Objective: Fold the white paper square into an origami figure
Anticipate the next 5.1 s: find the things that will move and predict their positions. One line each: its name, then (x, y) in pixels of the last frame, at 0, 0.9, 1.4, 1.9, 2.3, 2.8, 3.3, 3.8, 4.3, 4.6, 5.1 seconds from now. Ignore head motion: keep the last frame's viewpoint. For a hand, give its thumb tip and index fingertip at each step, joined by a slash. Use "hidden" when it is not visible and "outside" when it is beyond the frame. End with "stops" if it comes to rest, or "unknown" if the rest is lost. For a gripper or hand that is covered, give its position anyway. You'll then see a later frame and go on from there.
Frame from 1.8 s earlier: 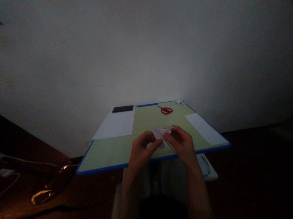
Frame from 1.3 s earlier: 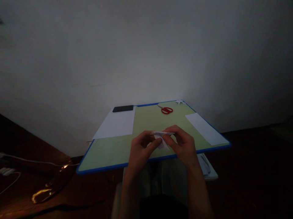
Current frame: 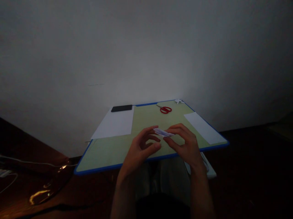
white origami paper frog: (163, 133) (161, 139) (157, 132) (157, 129) (155, 129) (157, 129) (157, 129) (157, 127) (157, 128) (157, 130) (158, 131)
left hand: (161, 142)/(159, 128) (161, 141)/(157, 141) (155, 133)/(149, 136) (144, 131)/(148, 127) (149, 131)/(153, 126) (153, 132)/(155, 129) (154, 133)/(156, 130) (154, 127)/(157, 129) (154, 127)/(156, 130) (153, 127)/(154, 128) (152, 129)/(154, 129)
right hand: (165, 138)/(165, 135) (162, 142)/(163, 142) (156, 133)/(159, 137) (162, 129)/(156, 128) (162, 133)/(157, 127) (160, 131)/(160, 132) (162, 130)/(159, 130) (161, 128)/(159, 130) (161, 126)/(159, 130) (161, 129)/(160, 130) (162, 127)/(161, 128)

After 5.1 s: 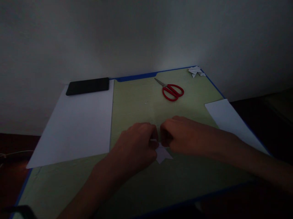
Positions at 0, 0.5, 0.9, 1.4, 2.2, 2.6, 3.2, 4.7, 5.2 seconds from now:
white origami paper frog: (161, 150) (161, 150) (161, 147) (138, 126) (142, 130) (139, 133) stops
left hand: (150, 144)/(153, 145) (151, 146)/(156, 145) (153, 144)/(159, 141) (137, 128)/(138, 125) (138, 132)/(142, 128) (132, 133)/(138, 134) (134, 137)/(133, 134) (132, 141)/(131, 144) (130, 136)/(131, 138)
right hand: (169, 140)/(168, 145) (165, 146)/(168, 144) (163, 148)/(164, 144) (139, 130)/(140, 127) (148, 131)/(146, 132) (145, 134)/(143, 130) (147, 130)/(146, 129) (147, 131)/(145, 130) (148, 129)/(145, 132)

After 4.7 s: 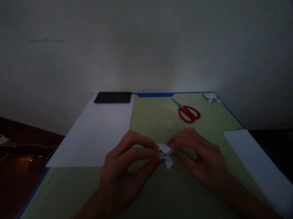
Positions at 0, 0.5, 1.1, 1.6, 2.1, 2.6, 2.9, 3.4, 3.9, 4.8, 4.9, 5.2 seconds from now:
white origami paper frog: (166, 153) (165, 152) (165, 154) (167, 155) (165, 156) (169, 159) (168, 160) (167, 163) (171, 156) (165, 155) (166, 152) (166, 151)
left hand: (157, 158)/(160, 161) (156, 153)/(159, 155) (156, 151)/(156, 151) (160, 157)/(162, 159) (161, 156)/(166, 156) (163, 160)/(174, 154) (159, 155)/(171, 156) (160, 157)/(175, 161) (162, 157)/(166, 151) (154, 153)/(154, 163) (156, 153)/(154, 161) (160, 148)/(158, 157)
right hand: (170, 150)/(170, 150) (173, 149)/(170, 151) (173, 150)/(171, 152) (170, 153)/(171, 153) (170, 159)/(167, 150) (177, 156)/(173, 158) (174, 161)/(172, 163) (170, 166)/(170, 164) (186, 153)/(185, 159) (175, 152)/(177, 157) (177, 150)/(177, 156) (173, 147)/(175, 149)

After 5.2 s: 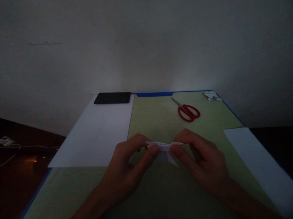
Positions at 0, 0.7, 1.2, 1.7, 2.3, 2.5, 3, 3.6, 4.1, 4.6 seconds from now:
white origami paper frog: (164, 150) (164, 155) (163, 154) (164, 144) (162, 142) (160, 143) (161, 141) (158, 141) (159, 142) (162, 144)
left hand: (158, 148)/(156, 156) (162, 153)/(162, 159) (159, 152)/(159, 158) (165, 152)/(165, 148) (152, 144)/(158, 142) (150, 142)/(155, 140) (143, 142)/(150, 129) (143, 140)/(149, 136) stops
right hand: (171, 146)/(173, 148) (165, 156)/(169, 160) (165, 154)/(167, 158) (168, 139)/(166, 144) (170, 145)/(166, 144) (171, 147)/(165, 146) (170, 145)/(164, 145) (165, 152)/(160, 144) (166, 157)/(161, 145) (170, 164)/(163, 151)

